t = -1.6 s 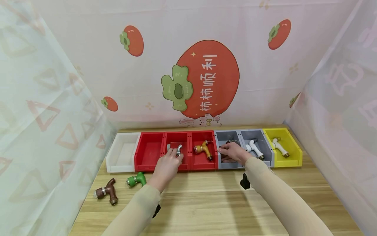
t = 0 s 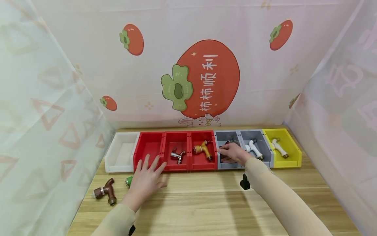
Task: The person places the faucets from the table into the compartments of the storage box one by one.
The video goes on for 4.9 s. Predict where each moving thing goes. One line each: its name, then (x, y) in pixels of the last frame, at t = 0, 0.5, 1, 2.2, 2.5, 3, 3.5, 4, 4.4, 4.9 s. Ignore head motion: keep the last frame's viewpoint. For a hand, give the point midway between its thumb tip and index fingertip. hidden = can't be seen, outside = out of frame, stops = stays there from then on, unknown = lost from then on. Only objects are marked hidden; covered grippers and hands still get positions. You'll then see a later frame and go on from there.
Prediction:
green faucet: (129, 181) (129, 181) (129, 181) (140, 181) (140, 181) (143, 180) (146, 170) (146, 157) (146, 151) (149, 148)
left hand: (163, 175) (150, 187) (146, 195) (144, 193) (142, 195) (142, 195) (145, 182) (147, 168) (148, 163) (150, 160)

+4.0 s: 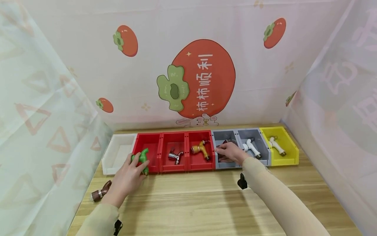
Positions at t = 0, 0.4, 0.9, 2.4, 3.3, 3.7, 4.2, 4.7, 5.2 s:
green faucet: (142, 158) (143, 152) (146, 149) (150, 155) stops
brown faucet: (103, 191) (103, 191) (103, 191) hidden (106, 191) (106, 191) (107, 187) (111, 166) (119, 152)
left hand: (144, 170) (145, 164) (147, 161) (120, 188) (112, 200) (110, 200) (109, 197) (113, 177) (120, 163)

